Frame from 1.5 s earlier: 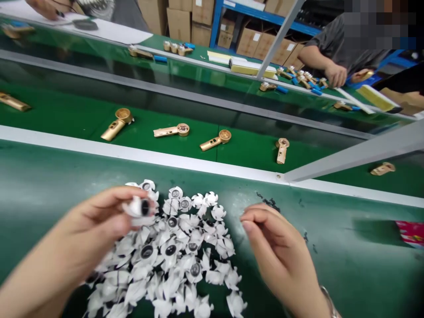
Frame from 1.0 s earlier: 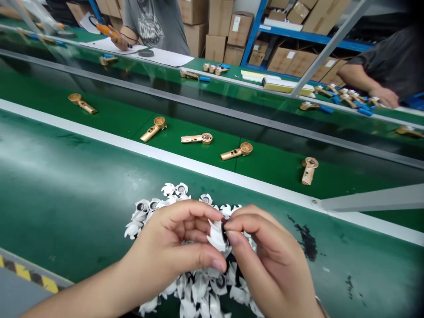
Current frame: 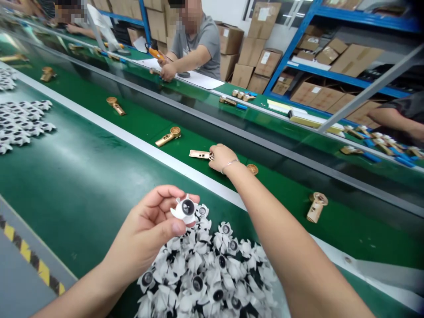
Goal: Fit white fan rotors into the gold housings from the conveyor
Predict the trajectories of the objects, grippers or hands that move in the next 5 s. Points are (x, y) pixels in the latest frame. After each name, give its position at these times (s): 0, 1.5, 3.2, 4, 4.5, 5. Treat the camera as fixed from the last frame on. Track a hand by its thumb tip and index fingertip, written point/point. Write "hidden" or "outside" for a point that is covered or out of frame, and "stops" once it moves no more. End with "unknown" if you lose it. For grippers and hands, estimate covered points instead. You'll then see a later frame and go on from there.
white fan rotor: (185, 209) (255, 262) hidden hidden hidden hidden
white fan rotor: hidden hidden hidden (242, 243) (244, 243) (237, 232)
gold fan housing: (204, 155) (265, 257) (277, 189) stops
left hand: (186, 218)/(182, 196) (263, 286)/(257, 252) unknown
right hand: (204, 152)/(207, 148) (276, 282)/(278, 239) (334, 292)/(326, 291) (256, 244)/(254, 253) (252, 243)/(249, 247) (254, 258)/(240, 241)

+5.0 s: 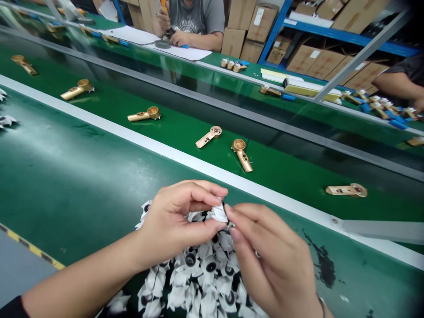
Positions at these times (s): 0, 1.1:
white fan rotor: (220, 212) (206, 191)
gold fan housing: (209, 136) (235, 188)
left hand: (220, 226)/(225, 209) (213, 201)/(202, 181)
right hand: (239, 236)/(222, 222) (241, 207)/(241, 194)

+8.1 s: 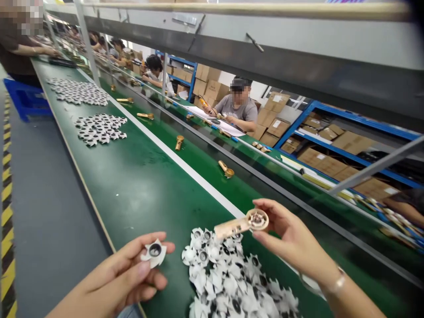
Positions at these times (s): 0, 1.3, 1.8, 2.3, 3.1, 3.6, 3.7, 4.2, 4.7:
white fan rotor: (154, 253) outside hidden hidden hidden hidden hidden hidden hidden
white fan rotor: hidden hidden hidden hidden hidden (245, 214) (249, 212) outside outside
gold fan housing: (244, 224) outside (217, 278) (303, 240) (271, 210) stops
left hand: (154, 260)/(161, 238) outside unknown
right hand: (254, 228)/(253, 206) outside outside/(295, 314) (327, 235)/(327, 231) outside outside outside outside outside

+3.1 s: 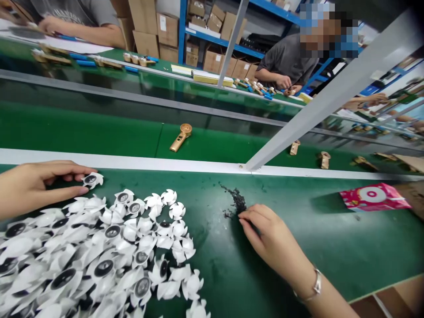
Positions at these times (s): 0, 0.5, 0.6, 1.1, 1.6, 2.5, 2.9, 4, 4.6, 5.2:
white fan rotor: hidden (82, 164) (64, 159) (118, 223) (110, 229) (93, 216) (21, 183) (86, 193) (93, 194) (87, 213)
gold fan housing: (295, 148) (295, 148) (295, 148) (295, 148) (295, 148) (295, 148) hidden (190, 183) (181, 185) (135, 217)
right hand: (244, 220)/(238, 219) (238, 212)/(237, 222) (229, 208)/(227, 217) (139, 214)/(131, 229) (141, 215)/(128, 227) (142, 221)/(130, 200) unknown

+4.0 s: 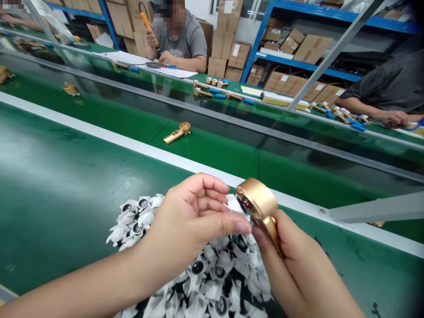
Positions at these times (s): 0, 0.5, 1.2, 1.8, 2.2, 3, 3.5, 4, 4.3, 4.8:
white fan rotor: (235, 206) (235, 207) (221, 219) hidden hidden hidden hidden hidden hidden hidden
white fan rotor: hidden hidden hidden hidden hidden (197, 185) (251, 217) (236, 200) (218, 174) (240, 205)
gold fan housing: (261, 208) (257, 209) (240, 234) (281, 169) stops
gold fan housing: outside outside outside outside outside outside outside outside (278, 177) (282, 241)
left hand: (252, 234)/(228, 193) (250, 229)/(226, 199) (258, 242)/(247, 230) (192, 194)/(191, 192) (202, 195)/(206, 196) (208, 198)/(207, 188) (260, 231)/(262, 202) (247, 211)/(241, 187) (220, 172)/(218, 163) (246, 221)/(249, 186)
right hand: (252, 230)/(253, 232) (254, 234)/(257, 243) (237, 280)/(223, 252) (293, 182)/(296, 174) (330, 260)/(318, 255) (285, 220)/(283, 229) (263, 220)/(259, 228) (263, 217)/(244, 201) (276, 166)/(277, 162) (274, 274)/(294, 220)

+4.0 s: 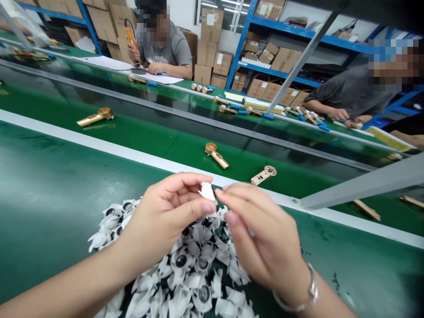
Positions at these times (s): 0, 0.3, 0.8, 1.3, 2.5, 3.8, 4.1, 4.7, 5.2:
white fan rotor: (207, 192) (194, 171) (208, 193) (215, 212) hidden hidden hidden hidden hidden
white fan rotor: hidden hidden hidden hidden (193, 199) (193, 189) (208, 208) (210, 212) (191, 174)
gold fan housing: (264, 175) (256, 174) (242, 223) (221, 229) (251, 166) (224, 165) stops
gold fan housing: (366, 209) (366, 209) (366, 209) (366, 209) (366, 209) (366, 209) (366, 209) (366, 209) (255, 168)
left hand: (216, 199)/(212, 180) (195, 169)/(195, 162) (213, 206)/(214, 178) (211, 229)/(231, 200) (185, 194)/(203, 199) (195, 196)/(195, 186) (215, 217)/(219, 203) (222, 230)/(214, 209) (193, 169)/(187, 171)
right hand: (233, 206)/(218, 193) (254, 164)/(256, 160) (237, 248)/(251, 202) (226, 240)/(237, 198) (250, 166)/(254, 161) (260, 205)/(258, 211) (243, 210)/(243, 216) (224, 223)/(215, 225) (250, 166)/(253, 165)

